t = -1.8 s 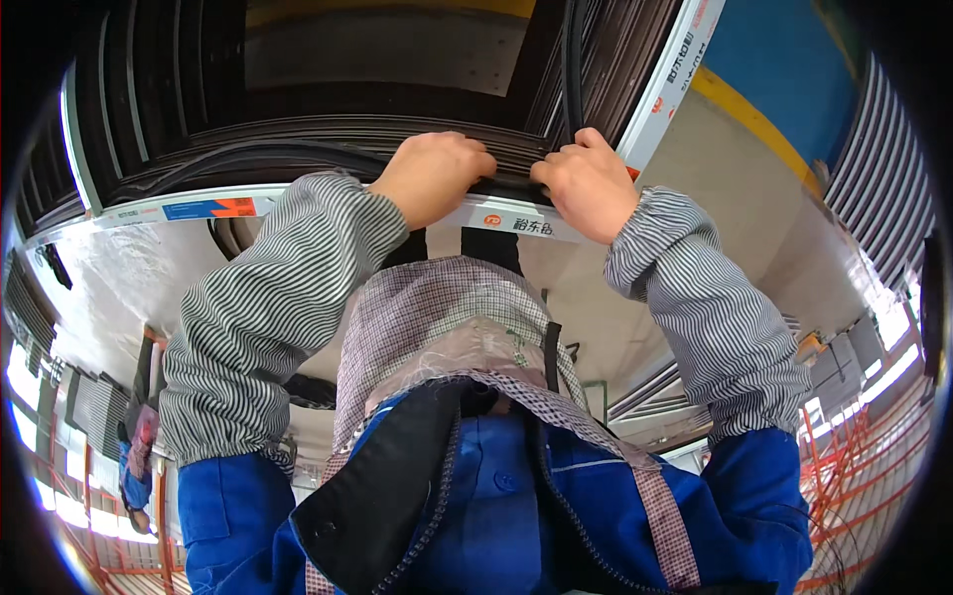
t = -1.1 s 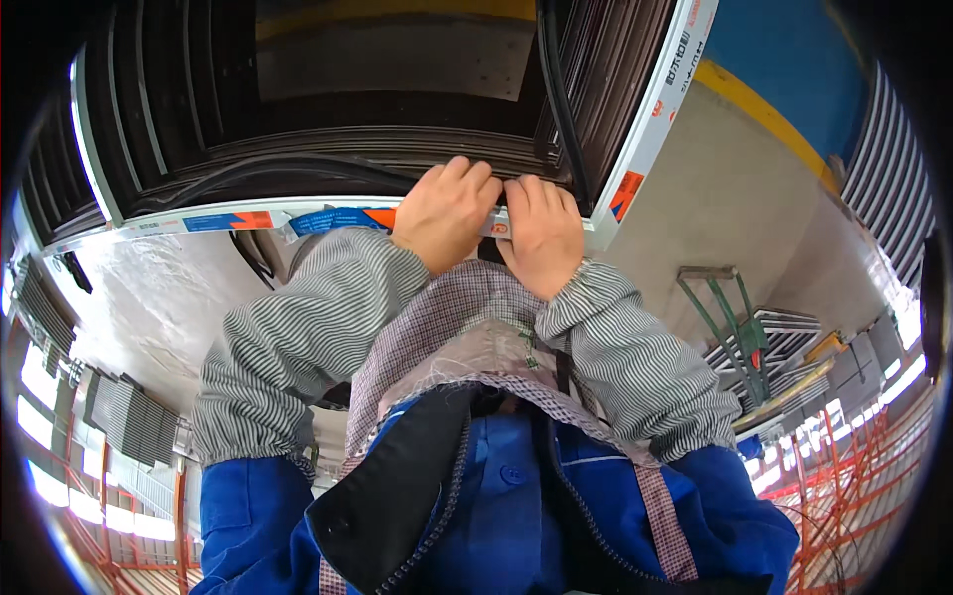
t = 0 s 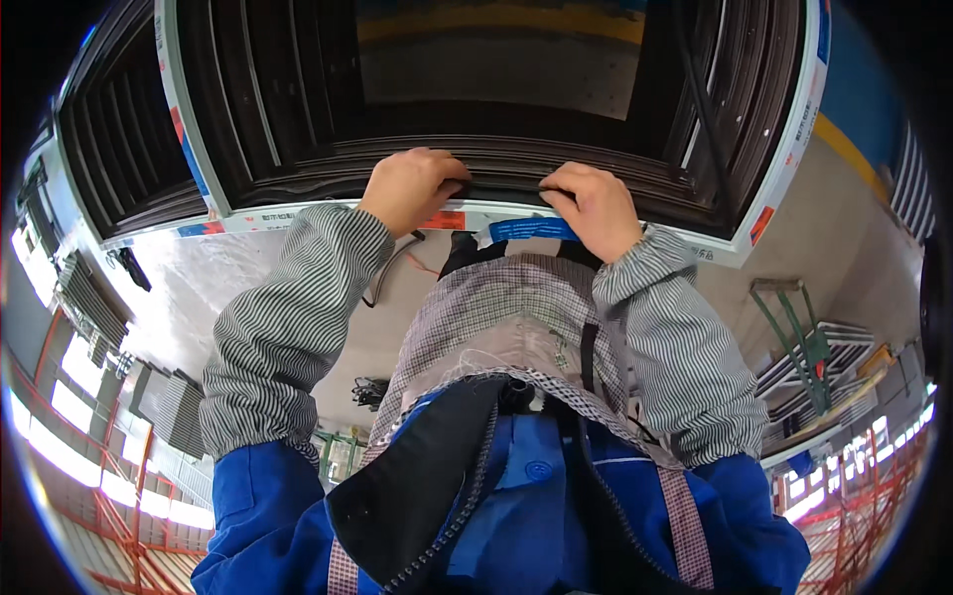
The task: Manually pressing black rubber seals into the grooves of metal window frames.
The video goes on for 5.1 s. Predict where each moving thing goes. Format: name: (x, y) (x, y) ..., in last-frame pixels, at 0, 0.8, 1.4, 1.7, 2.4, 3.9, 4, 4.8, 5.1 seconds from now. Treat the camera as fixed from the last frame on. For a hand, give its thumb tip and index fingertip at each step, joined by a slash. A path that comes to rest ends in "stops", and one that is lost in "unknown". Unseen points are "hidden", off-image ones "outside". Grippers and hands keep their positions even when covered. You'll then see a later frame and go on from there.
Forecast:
black rubber seal strip: (503, 193) (509, 193) (508, 193) (497, 193) (545, 196) (636, 211) (636, 211) (598, 199) (552, 191)
left hand: (452, 186)/(459, 176) (458, 185)/(464, 177) (457, 186)/(464, 179) (453, 192)/(458, 180) (516, 233)/(524, 190) (611, 228)/(624, 205) (616, 228)/(630, 207) (564, 226)/(581, 209) (533, 223)/(548, 201)
right hand: (548, 194)/(547, 187) (555, 192)/(554, 183) (552, 192)/(553, 187) (513, 225)/(525, 187) (561, 234)/(562, 192) (642, 243)/(650, 212) (642, 242)/(646, 213) (607, 235)/(606, 205) (568, 226)/(559, 198)

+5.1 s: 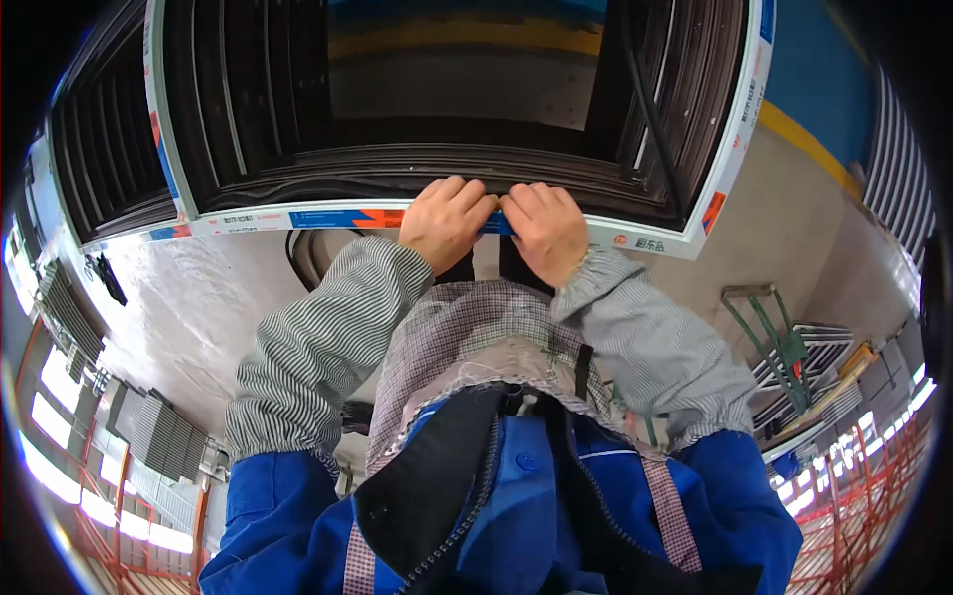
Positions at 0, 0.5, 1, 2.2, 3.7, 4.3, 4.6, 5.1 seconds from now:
black rubber seal strip: (499, 190) (380, 185) (344, 188) (377, 190) (296, 193) (263, 190) stops
left hand: (481, 223)/(494, 199) (309, 178)/(312, 161) (317, 186)/(320, 180) (357, 221)/(355, 193) (284, 224)/(285, 195) (251, 219)/(246, 193) (253, 226)/(254, 198) (252, 220)/(250, 188)
right hand: (515, 225)/(504, 196) (464, 209)/(464, 177) (365, 184)/(370, 180) (391, 222)/(383, 191) (320, 223)/(300, 189) (304, 224)/(278, 191) (281, 226)/(254, 201) (277, 226)/(258, 190)

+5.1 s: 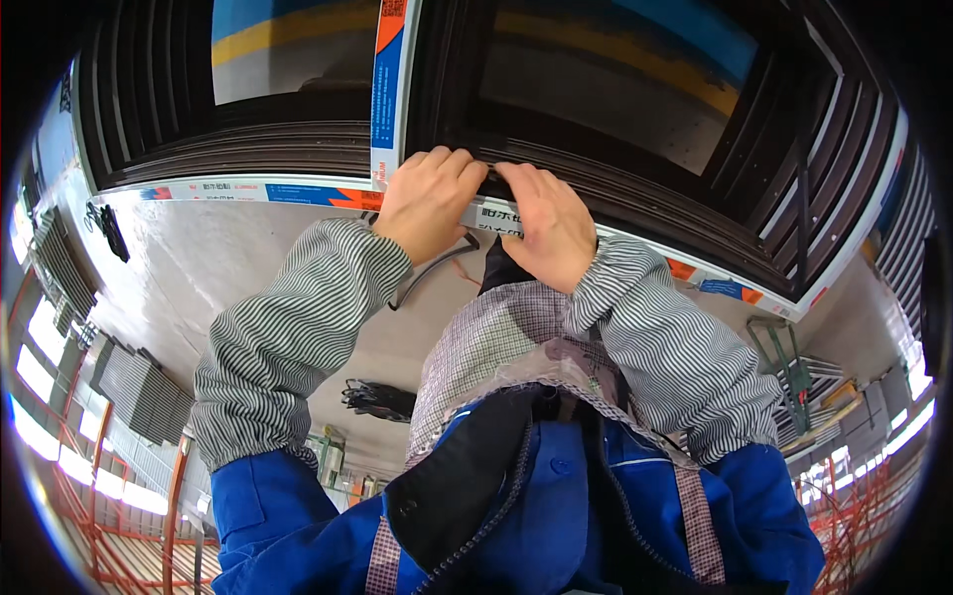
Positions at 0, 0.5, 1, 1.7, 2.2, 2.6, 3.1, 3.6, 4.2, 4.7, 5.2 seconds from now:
black rubber seal strip: (493, 178) (482, 181) (460, 175) (594, 223) (662, 244) (760, 278) (783, 256) (767, 197) (790, 113) (850, 114) (869, 122)
left hand: (459, 211)/(478, 172) (459, 213)/(476, 186) (443, 208)/(449, 185) (469, 211)/(496, 188) (600, 256)/(625, 219) (740, 302)/(759, 276) (755, 306)/(772, 271) (743, 288)/(747, 247) (771, 141)/(742, 131) (835, 162)/(819, 149) (862, 134)/(851, 121)
right hand: (511, 231)/(503, 181) (499, 228)/(491, 197) (485, 221)/(465, 187) (514, 217)/(511, 208) (675, 287)/(702, 250) (759, 295)/(764, 279) (768, 304)/(774, 281) (866, 254)/(873, 235) (768, 24)/outside (807, 47)/(777, 25) (817, 23)/(817, 21)

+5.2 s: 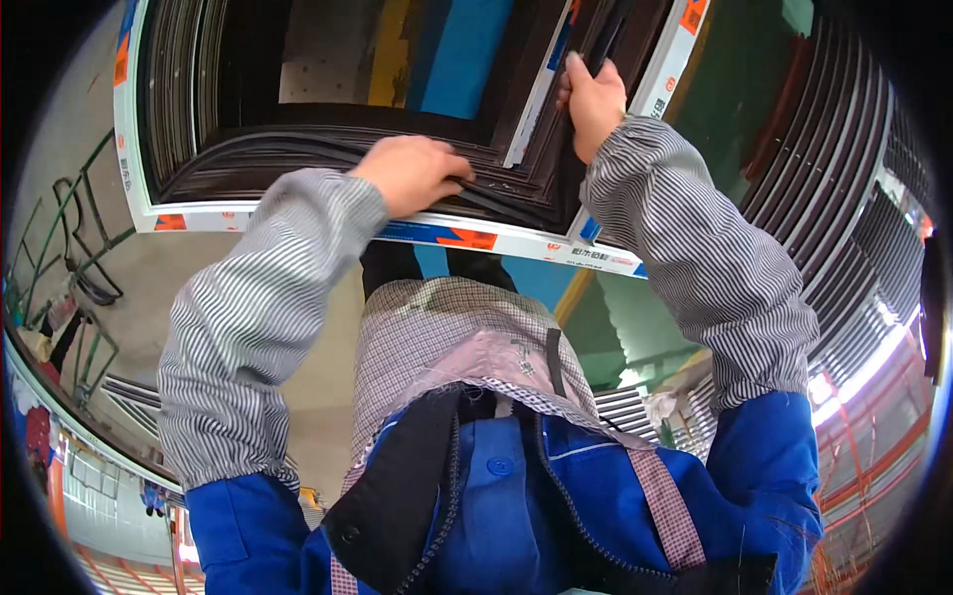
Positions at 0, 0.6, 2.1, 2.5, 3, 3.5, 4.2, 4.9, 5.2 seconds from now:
black rubber seal strip: (484, 195) (502, 210) (488, 206) (389, 197) (334, 194) (337, 195) (329, 195) (308, 199) (434, 205)
left hand: (451, 185)/(457, 169) (470, 202)/(469, 198) (467, 234)/(477, 209) (455, 238)/(470, 209) (296, 187)/(300, 183) (300, 185)/(301, 182) (310, 236)/(317, 199) (388, 234)/(402, 204) (400, 240)/(418, 199)
right hand: (564, 56)/(568, 66) (576, 181)/(575, 181) (493, 246)/(492, 206) (487, 239)/(487, 212) (368, 192)/(367, 186) (375, 192)/(375, 183) (352, 229)/(339, 196) (424, 233)/(424, 196) (440, 236)/(443, 203)

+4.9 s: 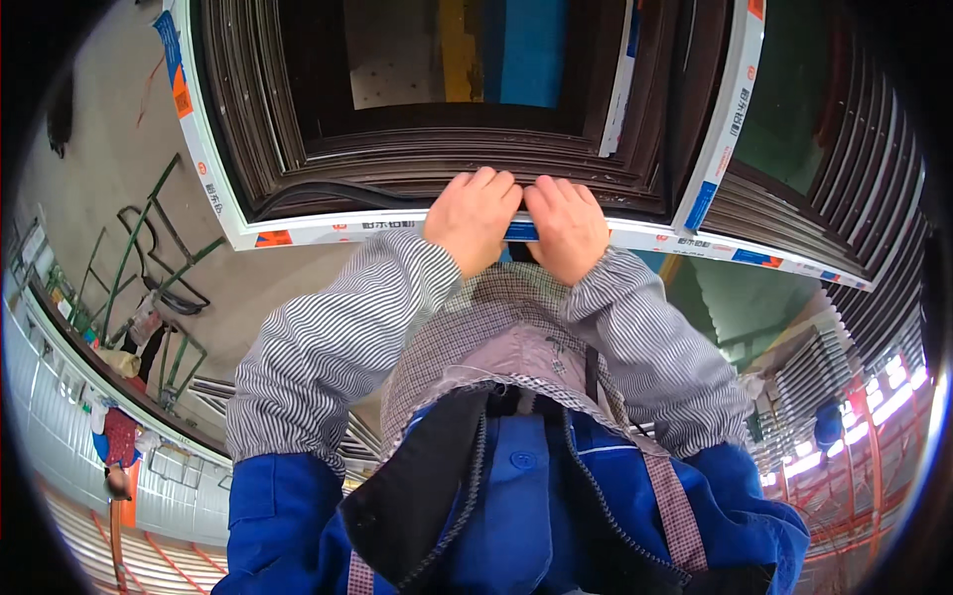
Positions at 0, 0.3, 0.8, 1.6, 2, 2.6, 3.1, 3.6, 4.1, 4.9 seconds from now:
black rubber seal strip: (417, 202) (542, 201) (467, 196) (340, 202) (340, 203) (337, 204) (328, 202) (320, 207) (298, 211) (390, 202)
left hand: (500, 231)/(512, 202) (512, 236)/(527, 196) (429, 190)/(424, 156) (310, 209)/(317, 200) (313, 198)/(319, 193) (315, 230)/(320, 202) (314, 237)/(321, 199) (305, 235)/(311, 211) (287, 230)/(286, 216) (294, 230)/(290, 210)
right hand: (535, 228)/(533, 193) (550, 231)/(552, 199) (505, 227)/(509, 179) (357, 195)/(357, 189) (353, 195)/(361, 192) (347, 229)/(349, 197) (352, 232)/(331, 207) (344, 231)/(328, 214) (326, 231)/(300, 207) (319, 228)/(310, 214)

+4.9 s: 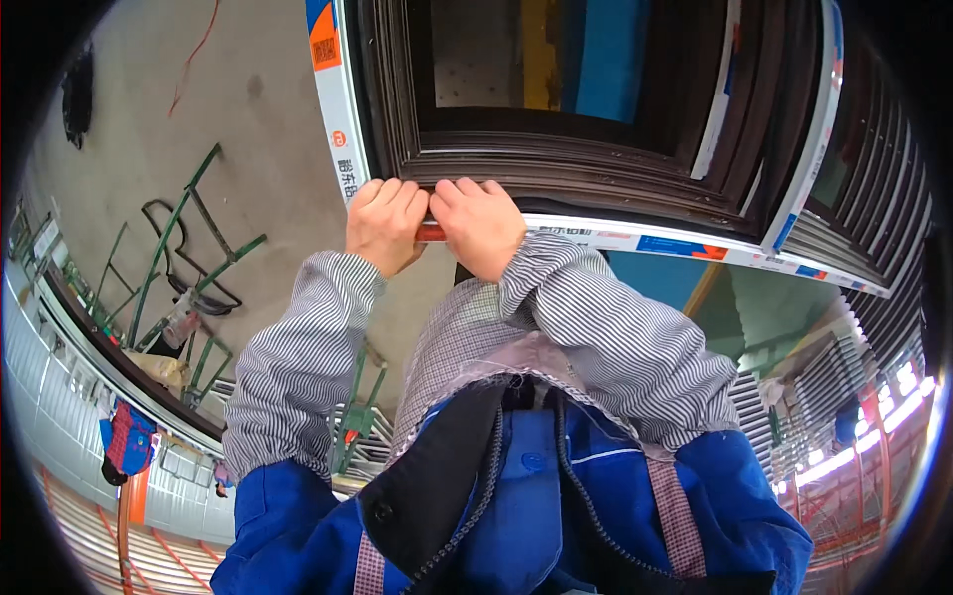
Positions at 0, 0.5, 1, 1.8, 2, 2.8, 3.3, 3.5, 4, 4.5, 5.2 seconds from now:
black rubber seal strip: (536, 205) (525, 208) (532, 204) (542, 207) (550, 210) (495, 206) (485, 204) (482, 206) (575, 204) (746, 111) (761, 62)
left hand: (417, 225)/(421, 204) (506, 237)/(518, 204) (509, 233)/(525, 204) (522, 237)/(537, 215) (525, 233)/(533, 194) (431, 239)/(438, 193) (384, 239)/(399, 201) (379, 237)/(389, 202) (479, 244)/(485, 185) (729, 104)/(711, 85) (780, 104)/(770, 100)
right hand: (453, 225)/(445, 210) (547, 239)/(533, 206) (560, 234)/(547, 204) (559, 233)/(558, 222) (572, 237)/(569, 201) (566, 240)/(559, 202) (570, 235)/(568, 203) (559, 232)/(557, 204) (658, 240)/(664, 217) (814, 183)/(825, 161) (784, 52)/(775, 43)

